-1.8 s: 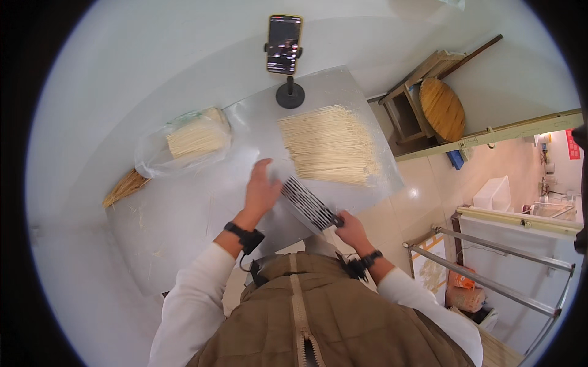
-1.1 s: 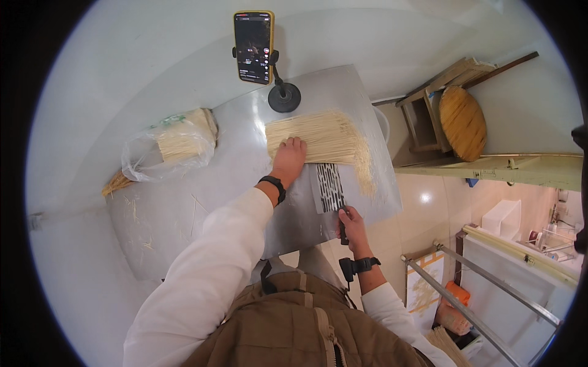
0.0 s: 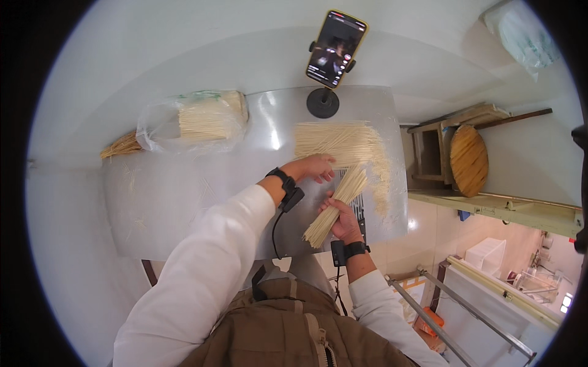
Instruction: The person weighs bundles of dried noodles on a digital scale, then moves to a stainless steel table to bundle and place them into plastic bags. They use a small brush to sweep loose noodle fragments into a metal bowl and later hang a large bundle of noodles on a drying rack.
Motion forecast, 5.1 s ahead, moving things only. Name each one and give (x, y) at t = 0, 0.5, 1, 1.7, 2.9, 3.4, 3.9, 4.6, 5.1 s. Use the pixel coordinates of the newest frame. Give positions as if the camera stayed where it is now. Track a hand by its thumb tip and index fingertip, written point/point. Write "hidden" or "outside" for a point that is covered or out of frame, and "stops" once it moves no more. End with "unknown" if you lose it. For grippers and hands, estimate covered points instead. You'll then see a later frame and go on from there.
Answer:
bundle of dried noodles: (336, 206) (266, 201) (264, 206) (240, 196) (263, 196) (257, 208) (263, 204) (244, 215) (242, 219)
left hand: (332, 174)/(334, 161) (277, 211)/(261, 185) (278, 228)/(276, 223) (230, 217)/(220, 184) (256, 203)/(253, 175) (236, 186)/(237, 182) (256, 217)/(258, 202) (238, 213)/(248, 213) (241, 234)/(253, 218)
right hand: (330, 201)/(328, 194) (257, 207)/(263, 185) (286, 204)/(288, 189) (236, 199)/(237, 187) (274, 171)/(274, 171) (271, 182)/(271, 183) (278, 175)/(272, 173) (273, 182)/(253, 166) (274, 179)/(255, 164)

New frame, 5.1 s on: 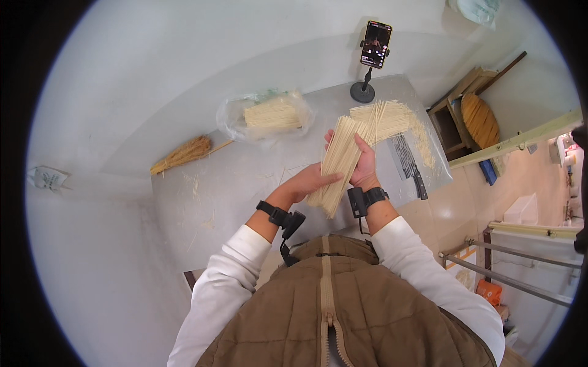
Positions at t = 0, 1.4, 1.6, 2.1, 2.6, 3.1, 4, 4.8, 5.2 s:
bundle of dried noodles: (339, 165) (326, 155) (327, 154) (329, 154) (332, 160) (333, 161) (298, 108) (273, 114) (269, 111)
left hand: (342, 177)/(343, 171) (322, 167)/(326, 164) (323, 167)/(327, 166) (324, 170)/(324, 160) (330, 194)/(329, 177) (296, 168)/(322, 175) (278, 168)/(283, 168) (244, 131)/(246, 133) (243, 126)/(247, 129)
right hand: (356, 134)/(336, 128) (348, 139)/(338, 135) (344, 142)/(337, 136) (361, 138)/(340, 133) (366, 139)/(330, 137) (335, 141)/(335, 137) (286, 112)/(290, 107) (279, 117)/(274, 108) (291, 125)/(287, 110)

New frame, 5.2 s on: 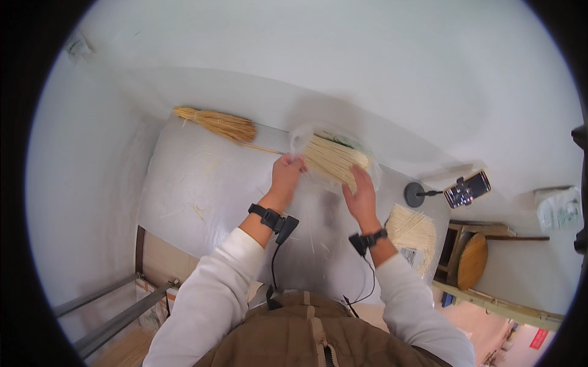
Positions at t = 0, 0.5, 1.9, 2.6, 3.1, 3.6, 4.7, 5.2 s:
cleaver with black handle: (410, 257) (399, 270) (390, 264) (398, 271) (393, 275) (405, 271) stops
bundle of dried noodles: (410, 228) (410, 228) (395, 254) (382, 236) (393, 245) (386, 252) (382, 263) (384, 254)
left hand: (303, 156)/(304, 161) (343, 225)/(343, 203) (369, 248)/(376, 241) (361, 241)/(360, 235) (370, 248)/(367, 245) (372, 264)/(367, 264) (382, 287)/(384, 285) (370, 267)/(375, 248)
right hand: (344, 188)/(352, 171) (390, 297)/(399, 294) (387, 280)/(387, 275) (392, 289)/(393, 286) (389, 292)/(389, 289) (386, 247)/(375, 237) (394, 260)/(379, 256) (366, 254)/(366, 244)

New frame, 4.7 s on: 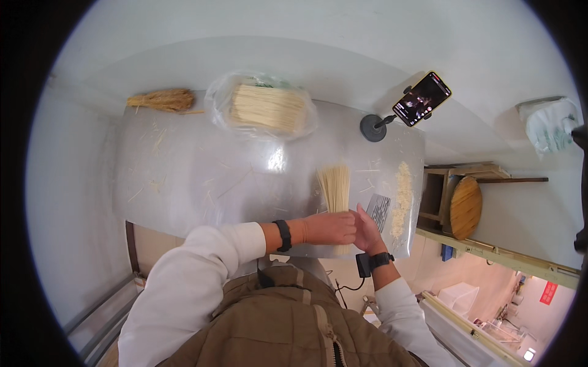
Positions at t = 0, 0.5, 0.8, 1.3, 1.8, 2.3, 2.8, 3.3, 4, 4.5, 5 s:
bundle of dried noodles: (337, 206) (330, 193) (314, 195) (331, 211) (332, 201) (317, 199) (357, 176) (331, 185) (319, 198) (327, 193) (344, 195)
left hand: (343, 236)/(345, 234) (319, 211)/(322, 189) (315, 208)/(326, 186) (342, 238)/(344, 234) (314, 242)/(325, 239) (319, 209)/(333, 184) (354, 190)/(363, 135) (320, 206)/(318, 199) (308, 219)/(304, 218) (305, 190)/(303, 190) (289, 176)/(285, 167)
right hand: (357, 204)/(341, 203) (315, 198)/(315, 187) (312, 203)/(314, 185) (346, 212)/(346, 200) (324, 197)/(319, 192) (315, 204)/(318, 188) (349, 173)/(351, 163) (374, 176)/(343, 158) (326, 182)/(323, 163) (330, 180)/(336, 161) (355, 182)/(361, 169)

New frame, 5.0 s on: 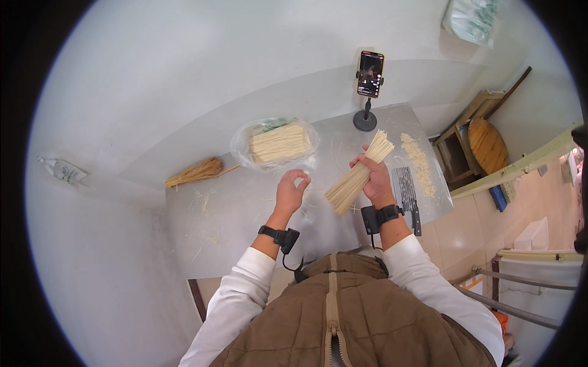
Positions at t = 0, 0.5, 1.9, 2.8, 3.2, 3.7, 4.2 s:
bundle of dried noodles: (359, 172) (345, 179) (336, 179) (342, 187) (361, 155) (351, 175) (349, 162)
left hand: (312, 178)/(307, 174) (335, 185)/(338, 187) (333, 187)/(333, 186) (334, 185)/(336, 201) (317, 168)/(309, 164) (318, 177)/(339, 183) (300, 191)/(315, 187)
right hand: (360, 157)/(361, 148) (377, 156)/(351, 151) (346, 159)/(334, 158) (347, 160)/(337, 152) (348, 151)/(351, 146) (361, 149)/(359, 147) (346, 149)/(348, 146)

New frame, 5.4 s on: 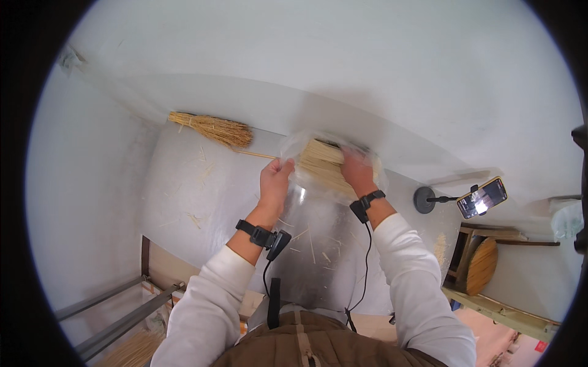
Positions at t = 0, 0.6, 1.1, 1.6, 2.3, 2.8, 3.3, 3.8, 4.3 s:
cleaver with black handle: (409, 287) (409, 287) (409, 287) (409, 287) (409, 287) (395, 277) (382, 290) (410, 280) (446, 243)
small straw brush: (212, 128) (212, 128) (212, 127) (198, 159) (439, 281) (458, 231) (417, 265) (443, 265) (448, 289)
left hand: (292, 161)/(292, 169) (289, 175)/(288, 171) (226, 138)/(234, 123) (196, 167)/(204, 152) (395, 311)/(393, 292) (384, 316)/(385, 307) (348, 325)/(349, 322) (368, 312)/(370, 311) (409, 259)/(414, 257)
right hand: (345, 164)/(341, 149) (357, 176)/(354, 159) (351, 288)/(358, 279) (336, 287)/(343, 276) (431, 315)/(444, 301) (453, 260)/(462, 245) (414, 290)/(424, 273) (424, 291)/(433, 279) (426, 318)/(439, 308)

